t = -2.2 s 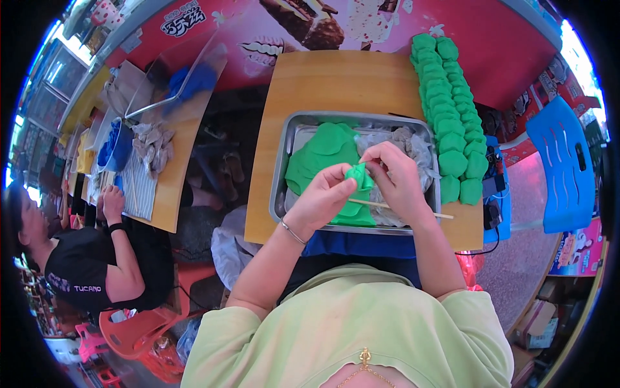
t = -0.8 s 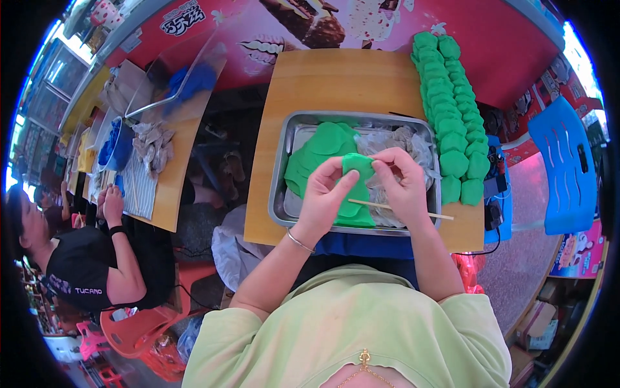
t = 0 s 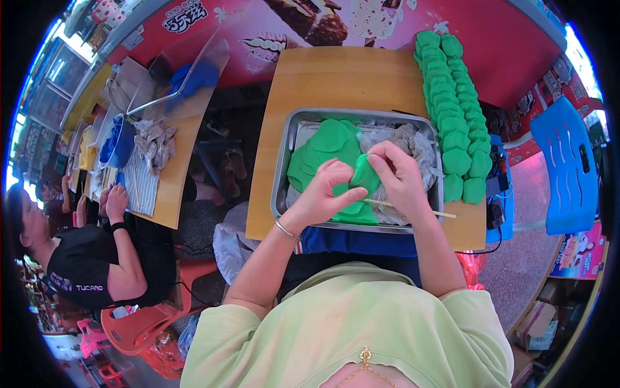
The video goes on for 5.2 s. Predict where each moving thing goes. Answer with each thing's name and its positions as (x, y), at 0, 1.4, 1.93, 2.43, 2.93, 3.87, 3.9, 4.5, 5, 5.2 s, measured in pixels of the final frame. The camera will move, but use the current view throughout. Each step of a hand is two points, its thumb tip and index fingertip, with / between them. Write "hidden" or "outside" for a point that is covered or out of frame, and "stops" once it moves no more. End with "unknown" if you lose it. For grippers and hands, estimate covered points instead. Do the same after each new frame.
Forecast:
green fabric pouch: (364, 175) (354, 168) (363, 190) (359, 212) (365, 182) (336, 178) (335, 178) (323, 178) (342, 189) (338, 183)
wooden stick: (391, 205) (391, 205) (391, 205) (391, 205) (391, 205) (389, 204) (389, 204) (391, 201) (375, 203) (369, 199)
left hand: (367, 192)/(358, 186) (353, 177)/(362, 162) (353, 184)/(364, 178) (358, 216)/(362, 206) (362, 191)/(363, 162) (323, 162)/(329, 156) (321, 163)/(328, 155) (311, 161)/(320, 153) (333, 174)/(345, 167) (318, 169)/(333, 155)
right hand: (374, 157)/(375, 158) (375, 171)/(374, 153) (376, 160)/(374, 136) (365, 210)/(371, 199) (377, 188)/(387, 180) (395, 201)/(403, 191) (399, 203)/(406, 192) (417, 204)/(417, 198) (386, 207)/(388, 197) (382, 212)/(385, 202)

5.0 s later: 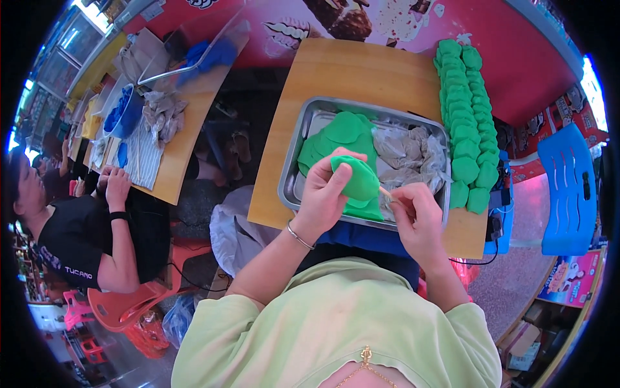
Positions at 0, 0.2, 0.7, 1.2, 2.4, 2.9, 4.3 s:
green fabric pouch: (356, 178) (353, 173) (352, 173) (341, 164) (362, 183) (361, 181) (359, 186)
left hand: (350, 163)/(362, 157) (334, 156)/(350, 144) (327, 154)/(345, 139) (315, 150)/(334, 134) (341, 166)/(364, 164) (347, 167)/(359, 167) (367, 187)/(364, 184)

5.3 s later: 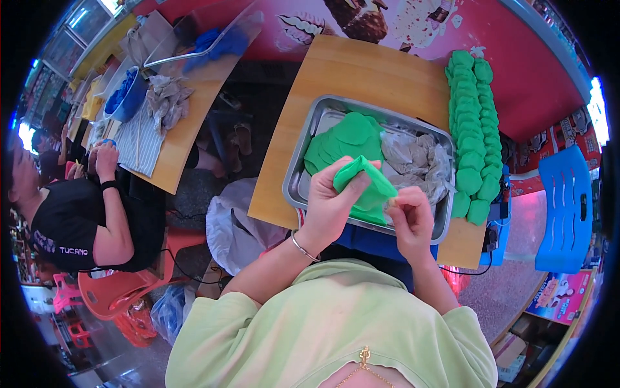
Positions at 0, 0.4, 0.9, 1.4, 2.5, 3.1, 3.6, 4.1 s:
green fabric pouch: (366, 180) (371, 178) (369, 172) (369, 184) (372, 189) (375, 187) (370, 192) (377, 191)
left hand: (369, 176)/(373, 166) (369, 176)/(371, 176) (367, 169)/(365, 146) (356, 169)/(357, 151) (370, 191)/(371, 184) (373, 194)/(369, 192) (369, 195)/(372, 191) (370, 177)/(369, 184)
right hand: (393, 207)/(397, 199) (395, 204)/(398, 198) (393, 204)/(398, 198) (385, 213)/(387, 206) (393, 210)/(398, 204) stops

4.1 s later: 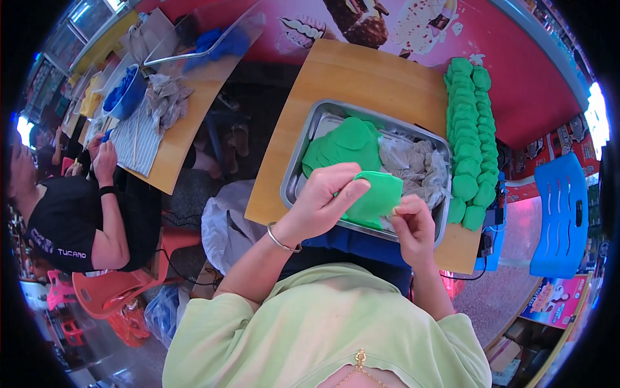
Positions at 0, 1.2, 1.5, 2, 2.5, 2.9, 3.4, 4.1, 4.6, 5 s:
green fabric pouch: (375, 196) (349, 171) (356, 187) (363, 215) (354, 215) (349, 217) (334, 217) (325, 188) (344, 180) (356, 194)
wooden stick: (394, 211) (406, 217) stops
thin gray translucent sheet: hidden (404, 151) (396, 146) (395, 173) (388, 180) (381, 184) (369, 188) (389, 185) (390, 199) (389, 190)
left hand: (369, 182)/(367, 188) (344, 159)/(350, 152) (351, 170)/(357, 165) (391, 184)/(392, 170) (381, 182)/(379, 178) (369, 169)/(371, 172) (364, 169)/(367, 170) (327, 138)/(344, 148) (337, 144)/(345, 157) (354, 156)/(349, 159)
right hand: (393, 217)/(398, 210) (417, 167)/(420, 157) (403, 149)/(406, 144) (410, 152)/(402, 146) (400, 152)/(394, 145) (393, 157)/(386, 152) (383, 177)/(374, 172) (389, 185)/(386, 173) (376, 200)/(378, 189) (366, 186)/(383, 187)

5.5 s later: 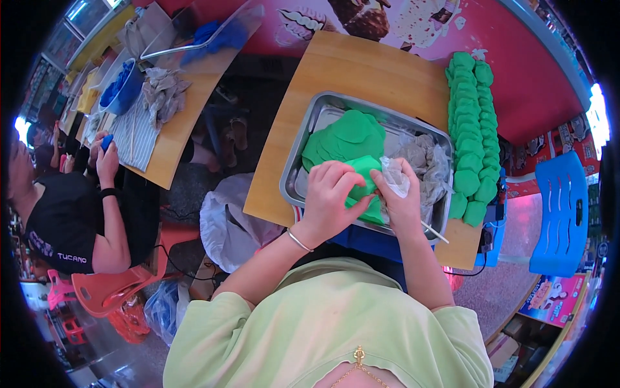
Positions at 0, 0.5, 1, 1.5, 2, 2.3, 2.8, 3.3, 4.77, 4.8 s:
green fabric pouch: (363, 175) (357, 176) (363, 176) (369, 161) (368, 163) (370, 166) (365, 167) (362, 169) (366, 173) (366, 173)
thin gray translucent sheet: (394, 177) (388, 171) (367, 187) (363, 187) (382, 187) (389, 184) (381, 191) (383, 178) (390, 181) (390, 181)
left hand: (370, 195)/(362, 184) (352, 174)/(349, 174) (358, 174)/(356, 172) (361, 179)/(361, 172) (368, 181)/(367, 181) (372, 185)/(366, 181) (368, 183)/(364, 179) (368, 180)/(366, 180) (370, 188)/(366, 182) (370, 189)/(366, 183)
right hand: (375, 170)/(387, 170) (380, 180)/(383, 166) (366, 187)/(366, 184) (368, 189)/(368, 182) (374, 183)/(385, 180) (377, 177)/(389, 169) (377, 184)/(375, 170) (378, 177)/(385, 167) stops

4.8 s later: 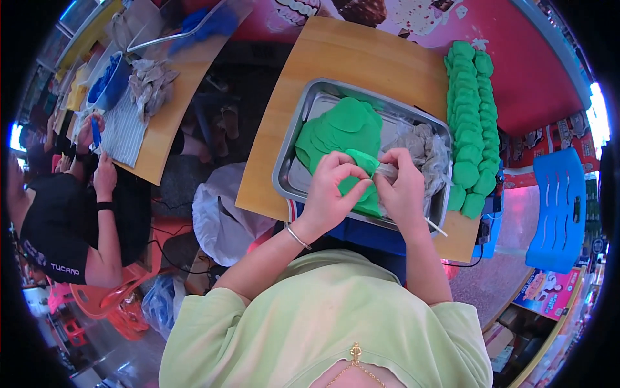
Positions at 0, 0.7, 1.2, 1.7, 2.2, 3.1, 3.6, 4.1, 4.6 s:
green fabric pouch: (362, 165) (360, 191) (360, 183) (351, 170) (345, 167) (343, 162) (339, 161) (342, 163) (349, 170)
thin gray translucent sheet: (387, 174) (391, 183) (393, 169) (386, 175) (381, 166) (382, 156) (376, 167) (380, 173) (383, 178)
left hand: (367, 182)/(363, 176) (365, 181)/(366, 174) (357, 171)/(362, 165) (363, 166)/(367, 157) (358, 168)/(353, 145) (346, 155)/(353, 143) (342, 148)/(346, 139) (352, 158)/(353, 147) (359, 164)/(359, 155)
right hand: (379, 171)/(385, 161) (387, 189)/(389, 165) (389, 176)/(392, 151) (380, 178)/(381, 164) (371, 180)/(375, 149) (373, 164)/(375, 148) (372, 166)/(375, 154) (375, 168)/(375, 155) (376, 176)/(375, 168)

